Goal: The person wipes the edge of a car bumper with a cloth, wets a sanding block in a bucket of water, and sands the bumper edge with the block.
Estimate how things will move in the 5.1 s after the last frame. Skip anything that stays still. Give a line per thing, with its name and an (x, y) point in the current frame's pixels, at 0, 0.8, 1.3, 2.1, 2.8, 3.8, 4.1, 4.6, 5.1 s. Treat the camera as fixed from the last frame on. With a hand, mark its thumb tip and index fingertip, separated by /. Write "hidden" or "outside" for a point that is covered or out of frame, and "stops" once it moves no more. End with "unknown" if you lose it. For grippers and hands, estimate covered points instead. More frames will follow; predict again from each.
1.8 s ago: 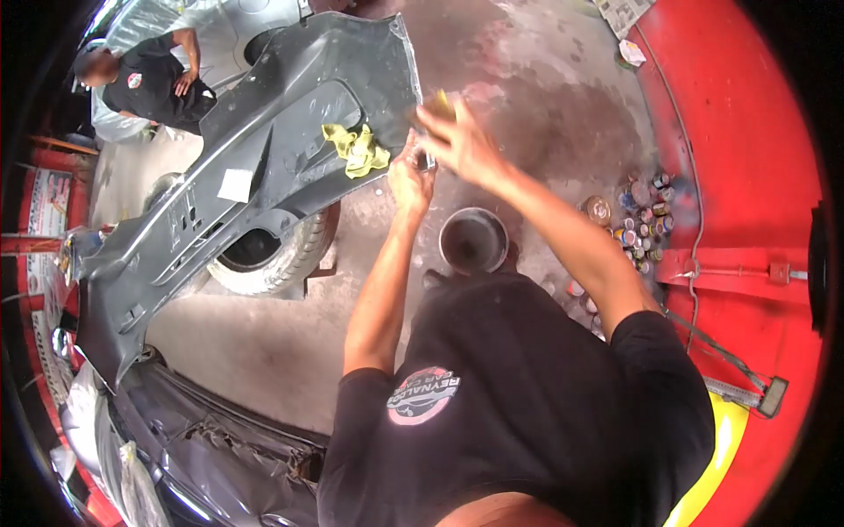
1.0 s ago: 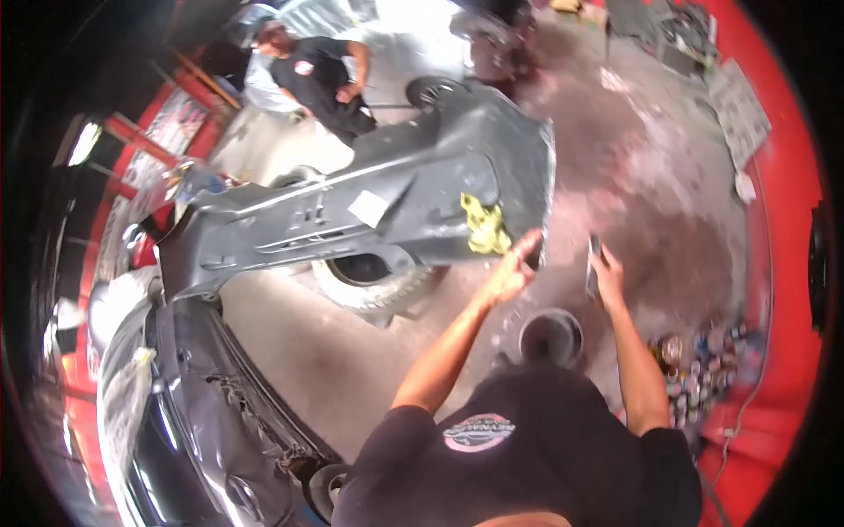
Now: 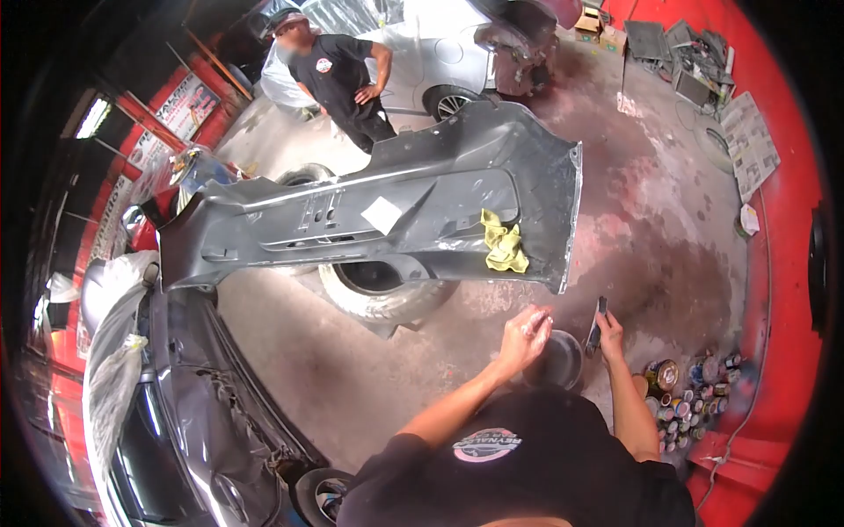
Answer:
dark sanding block: (596, 325) (579, 354) (576, 379) (590, 346) (603, 308) (584, 214) (579, 212) (588, 216) (579, 197)
left hand: (548, 316)/(549, 305) (579, 341)/(568, 334) (573, 372)/(568, 374) (545, 369)/(545, 359) (509, 302)/(507, 305) (571, 228)/(571, 218) (574, 226)/(574, 217) (599, 159)/(578, 166) (581, 161)/(572, 174)
right hand: (598, 311)/(599, 306) (584, 344)/(574, 345) (579, 367)/(573, 369) (546, 365)/(550, 363) (604, 307)/(599, 298) (584, 223)/(574, 221) (576, 224)/(576, 218) (589, 225)/(583, 215) (579, 212)/(575, 200)

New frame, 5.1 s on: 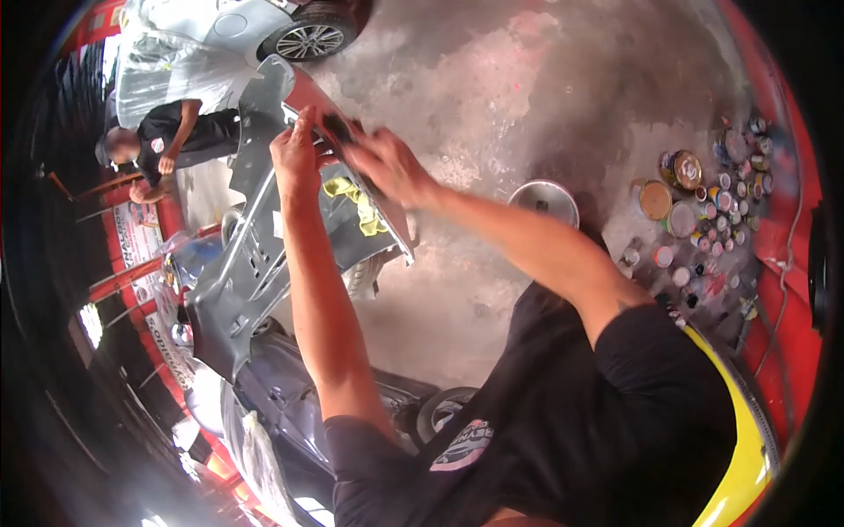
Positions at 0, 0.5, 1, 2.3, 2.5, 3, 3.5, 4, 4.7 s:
dark sanding block: (346, 142) (356, 167) (332, 105) (350, 139) (335, 104) (352, 148) (335, 105) (341, 120) (335, 106)
right hand: (357, 162)/(346, 147) (355, 165)/(347, 147) (337, 118)/(331, 109) (346, 143)/(338, 128) (336, 119)/(335, 119) (354, 146)/(349, 143) (340, 117)/(333, 114) stops

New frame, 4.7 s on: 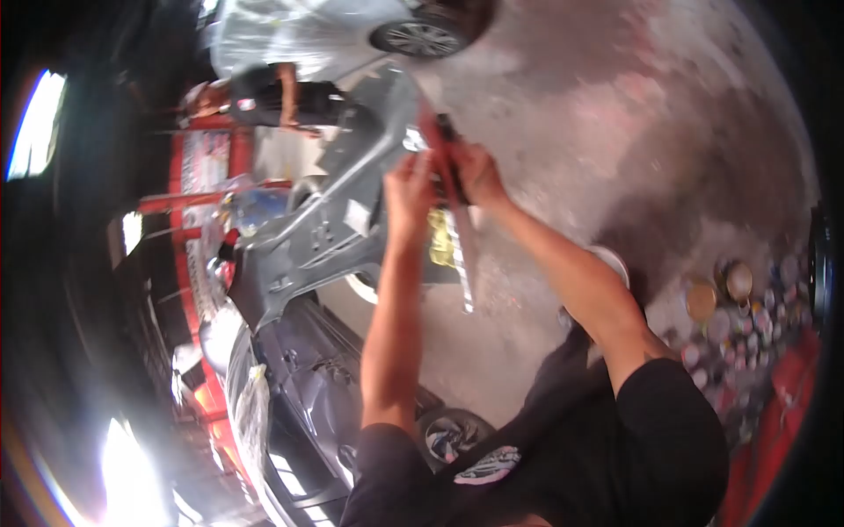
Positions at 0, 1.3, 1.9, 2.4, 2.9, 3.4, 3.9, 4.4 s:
dark sanding block: (450, 142) (456, 175) (454, 130) (448, 141) (449, 180) (450, 119) (455, 140) (453, 189)
left hand: (426, 149)/(438, 154) (428, 140)/(441, 152) (429, 139)/(443, 148) (424, 138)/(439, 144) (424, 139)/(439, 147) (429, 139)/(443, 152) (426, 135)/(442, 143) (419, 134)/(436, 136)
right hand: (449, 157)/(446, 154) (462, 175)/(458, 158) (453, 145)/(448, 138) (451, 156)/(449, 144) (451, 181)/(448, 169) (450, 131)/(444, 128) (456, 155)/(450, 137) (453, 192)/(452, 161)

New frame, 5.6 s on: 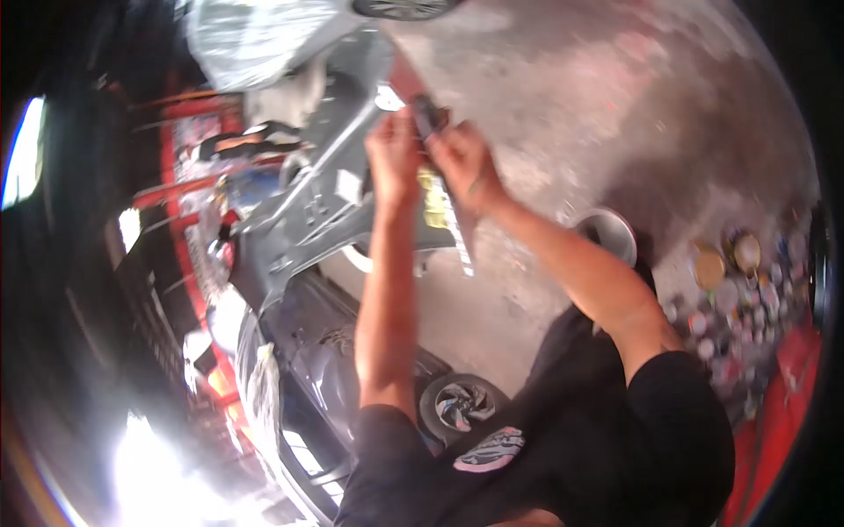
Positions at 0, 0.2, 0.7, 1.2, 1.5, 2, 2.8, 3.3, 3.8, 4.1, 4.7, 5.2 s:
dark sanding block: (429, 125) (434, 109) (442, 152) (434, 111) (438, 149) (440, 118) (432, 116) (440, 91) (449, 171) (452, 117) (439, 140) (423, 84)
right hand: (429, 131)/(432, 126) (432, 107)/(425, 109) (441, 143)/(432, 128) (435, 115)/(432, 105) (447, 141)/(447, 112) (443, 121)/(441, 102) (438, 126)/(436, 107) (437, 106)/(434, 97) (455, 180)/(454, 145) (448, 139)/(447, 113) (444, 147)/(445, 116) (425, 96)/(425, 94)

